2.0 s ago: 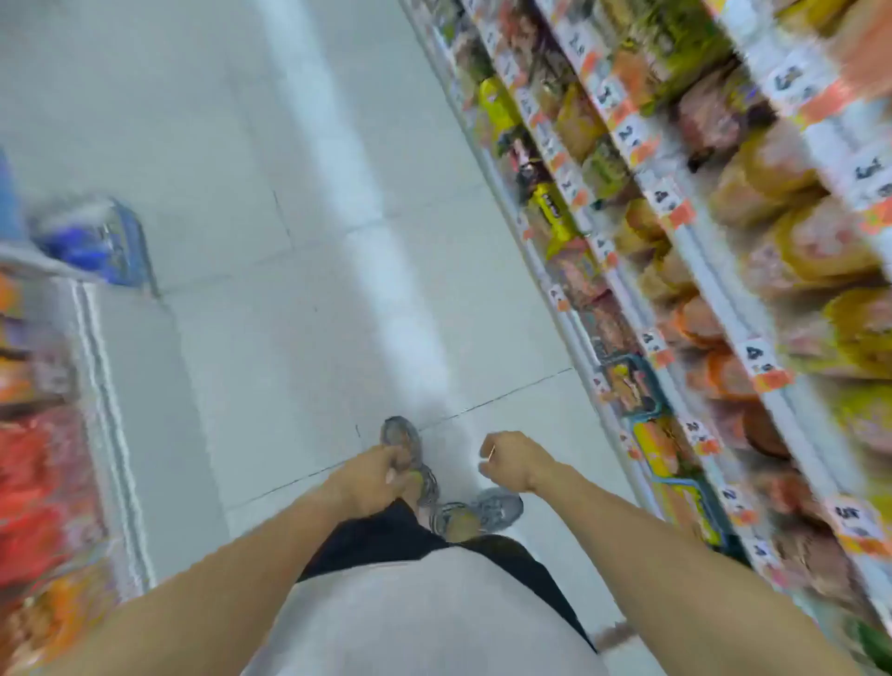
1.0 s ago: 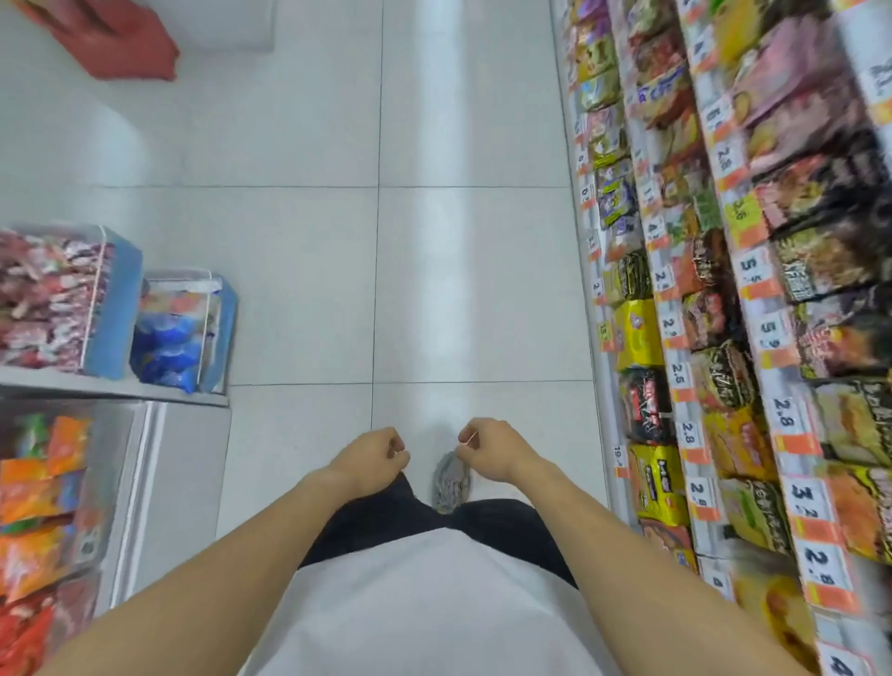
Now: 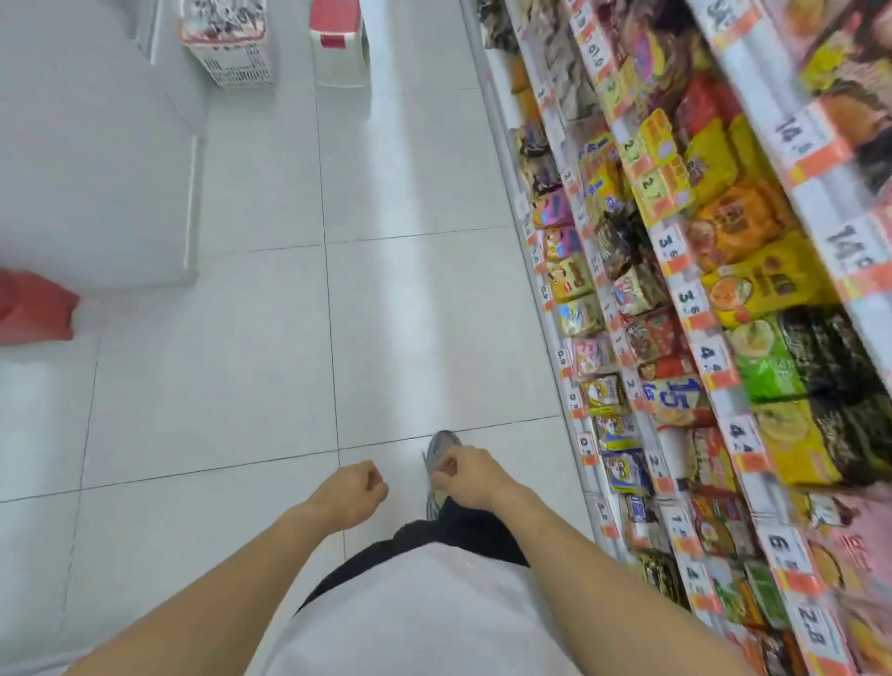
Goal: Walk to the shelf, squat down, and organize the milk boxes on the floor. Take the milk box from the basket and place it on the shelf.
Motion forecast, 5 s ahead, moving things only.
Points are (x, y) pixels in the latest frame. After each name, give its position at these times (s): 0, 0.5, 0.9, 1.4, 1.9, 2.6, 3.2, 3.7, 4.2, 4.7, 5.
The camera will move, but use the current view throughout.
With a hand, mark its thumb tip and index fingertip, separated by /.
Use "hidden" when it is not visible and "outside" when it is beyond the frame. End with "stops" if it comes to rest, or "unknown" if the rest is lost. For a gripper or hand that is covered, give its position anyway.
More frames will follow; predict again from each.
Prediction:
purple grape drink carton: hidden hidden hidden hidden hidden hidden hidden hidden hidden (241, 1) outside
left hand: (383, 485)/(377, 488) (327, 210)/(320, 226) (324, 63)/(321, 78) outside outside outside outside outside outside outside/(235, 6) outside
right hand: (437, 476)/(440, 474) (394, 190)/(400, 199) (379, 46)/(382, 53) outside outside outside outside outside outside outside/(242, 7) outside

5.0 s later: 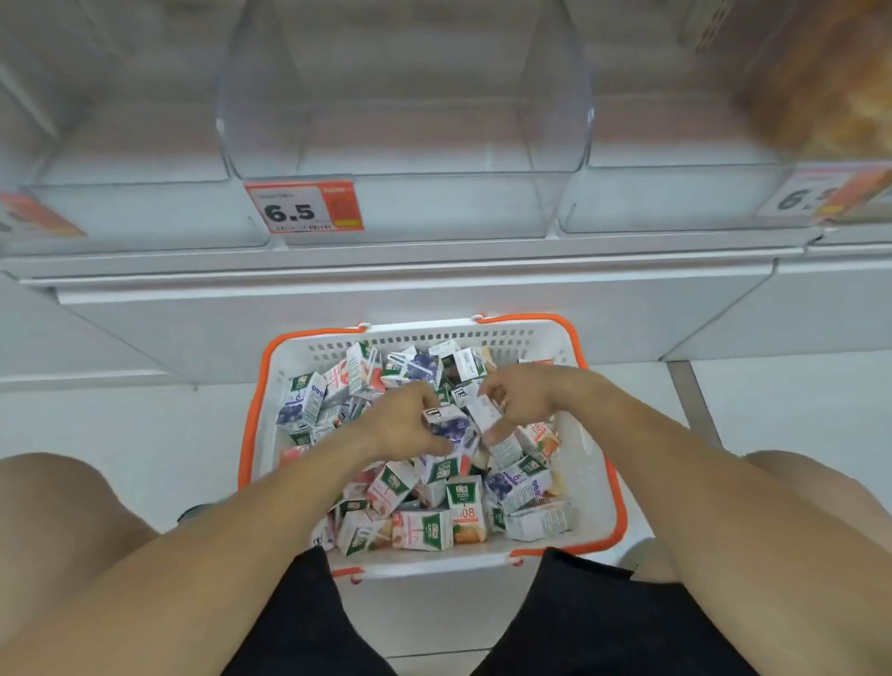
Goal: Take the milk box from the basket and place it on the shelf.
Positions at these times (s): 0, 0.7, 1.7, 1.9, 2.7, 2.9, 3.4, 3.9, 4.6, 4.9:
pink peach drink carton: (484, 414) (407, 272) (29, 111) (25, 88) (57, 102) stops
purple grape drink carton: (449, 425) (321, 323) (68, 272) (3, 246) (13, 196) (27, 160) (470, 133) (635, 64) (564, 68) (564, 68)
left hand: (454, 447)/(439, 409) (318, 280)/(329, 300) (2, 216)/(50, 273) outside/(14, 241) outside (2, 154)/(32, 134) (464, 165)/(434, 100) (507, 190)/(499, 179) (511, 187)/(502, 175) (493, 165)/(491, 163)
right hand: (482, 444)/(481, 402) (431, 254)/(406, 253) outside outside/(5, 30) outside/(7, 85) (7, 110)/(41, 118) (495, 132)/(499, 77) (648, 63)/(661, 29) (610, 56)/(614, 37) (629, 173)/(633, 167)

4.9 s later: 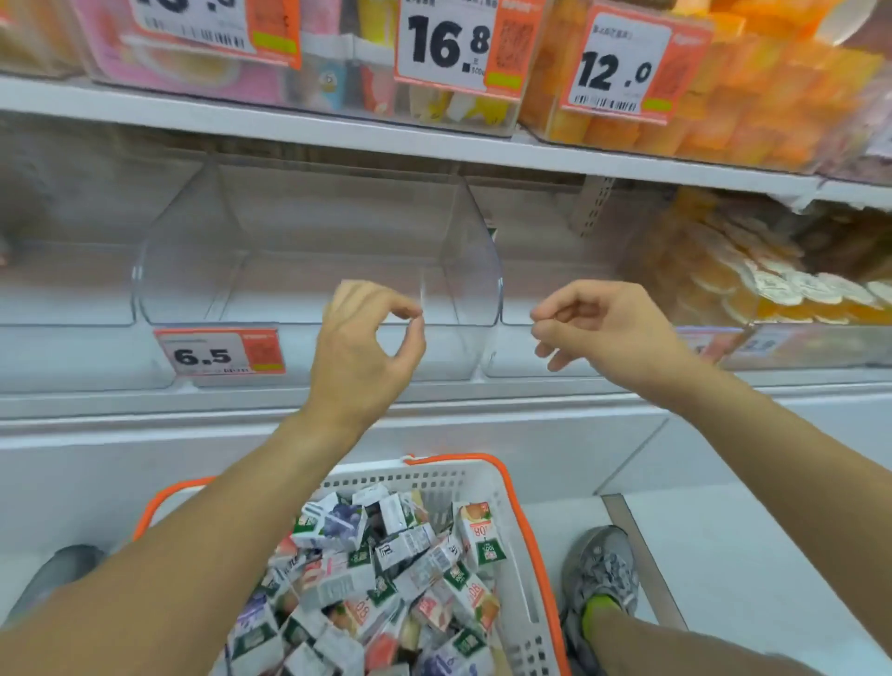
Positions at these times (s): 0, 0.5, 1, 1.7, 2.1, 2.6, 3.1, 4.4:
orange drink carton: hidden hidden hidden (419, 505) (382, 466) (268, 234) (261, 237) (253, 239)
purple grape drink carton: (330, 524) (330, 524) (338, 528) (317, 519) (232, 490) (189, 397) (156, 345) (575, 251)
left hand: (413, 319)/(411, 317) (342, 548)/(339, 509) (338, 555)/(320, 506) (330, 536)/(318, 499) (272, 516)/(254, 483) (190, 367)/(179, 361) (132, 301)/(157, 294) (432, 345)/(427, 322)
right hand: (535, 331)/(537, 326) (420, 536)/(416, 514) (383, 540)/(389, 500) (402, 526)/(419, 498) (391, 469)/(395, 437) (272, 218)/(283, 191) (252, 228)/(249, 206) (579, 248)/(593, 214)

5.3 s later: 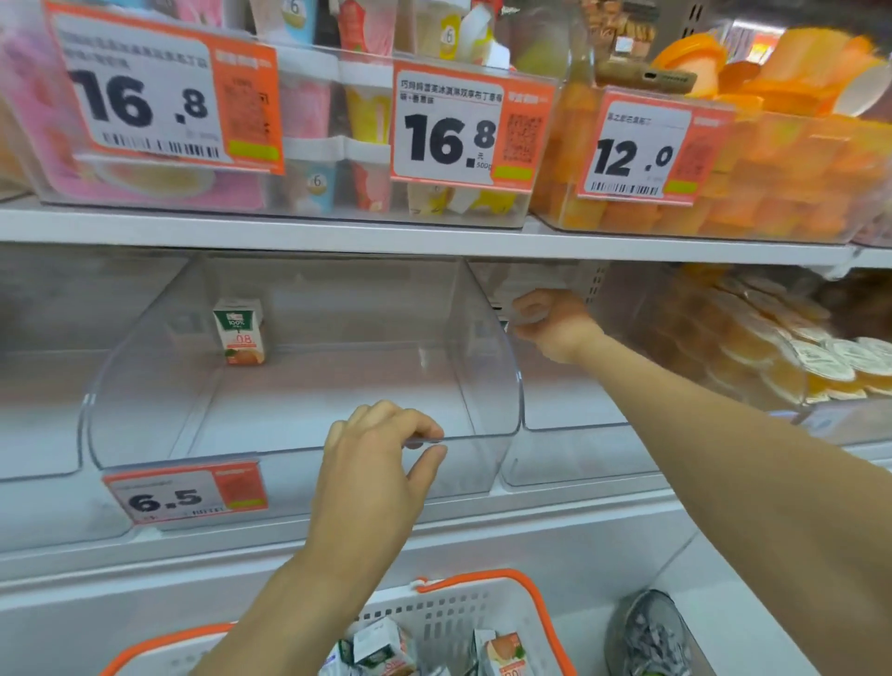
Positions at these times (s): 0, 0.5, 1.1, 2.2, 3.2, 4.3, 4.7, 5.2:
pink peach drink carton: hidden hidden outside (301, 633) (290, 562) (259, 624) (85, 605) outside
pink peach drink carton: hidden hidden hidden (371, 573) (381, 542) (166, 534) (55, 530) outside
left hand: (444, 447)/(443, 438) (440, 659)/(441, 658) outside (329, 619)/(349, 626) (288, 509)/(342, 546) (271, 635)/(300, 560) outside/(77, 525) outside
right hand: (517, 330)/(517, 312) (526, 642)/(526, 633) outside outside/(402, 599) (367, 648)/(368, 535) (278, 662)/(307, 521) (2, 630)/(89, 499) outside

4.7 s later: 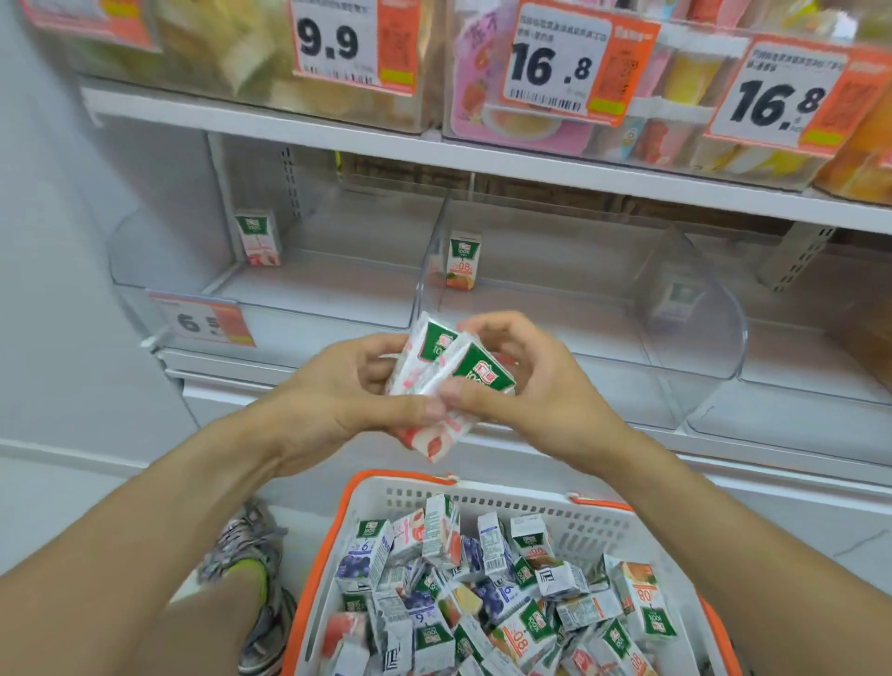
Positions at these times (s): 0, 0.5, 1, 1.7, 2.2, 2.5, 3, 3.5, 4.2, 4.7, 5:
pink peach drink carton: (457, 399) (243, 250) (245, 256) (242, 251) stops
pink peach drink carton: (422, 355) (242, 215) (254, 219) (256, 215) (257, 234) stops
pink peach drink carton: hidden hidden hidden hidden hidden hidden hidden (512, 631) (584, 448) (545, 290) (288, 216)
purple grape drink carton: hidden hidden hidden hidden hidden hidden (420, 622) (413, 570) (433, 438) (398, 354) (214, 321)
left hand: (437, 428)/(439, 354) (221, 273)/(198, 225) (202, 303)/(187, 296) (203, 306)/(189, 298) (209, 307)/(191, 290) (293, 370)/(296, 367) (432, 629)/(411, 604) (405, 563)/(390, 583) (431, 401)/(409, 441) (394, 365)/(406, 388) (244, 338)/(196, 308)
right hand: (446, 391)/(460, 337) (234, 246)/(264, 198) (230, 254)/(248, 212) (237, 255)/(250, 208) (241, 237)/(245, 213) (334, 342)/(329, 342) (486, 636)/(491, 625) (504, 637)/(495, 588) (591, 427)/(594, 404) (586, 286)/(572, 280) (331, 207)/(350, 183)

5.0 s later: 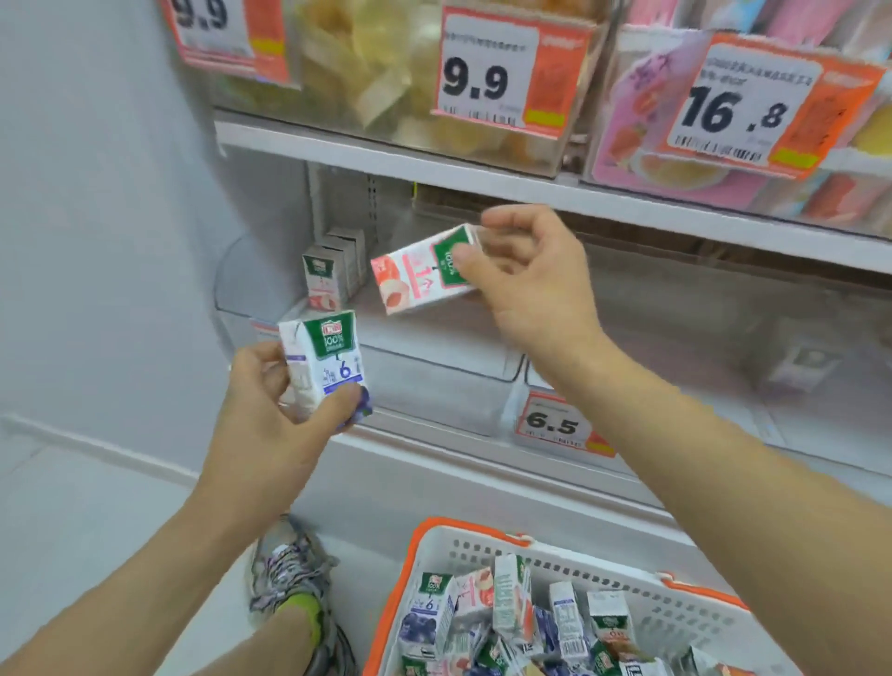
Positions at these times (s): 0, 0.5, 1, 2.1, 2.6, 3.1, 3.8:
pink peach drink carton: (428, 268) (309, 291) stops
purple grape drink carton: (326, 367) (295, 395) (395, 379) (876, 367) hidden hidden (826, 388)
purple grape drink carton: outside outside outside outside outside outside (684, 648)
left hand: (353, 386)/(309, 352) (313, 410)/(286, 376) (412, 394)/(388, 361) (761, 456)/(766, 446) (764, 455)/(771, 445) (639, 614)/(644, 611) (598, 628)/(563, 625)
right hand: (457, 253)/(481, 229) (304, 278)/(304, 263) (404, 309)/(402, 308) (864, 380)/(877, 358) outside outside/(734, 672) (688, 663)/(678, 615)

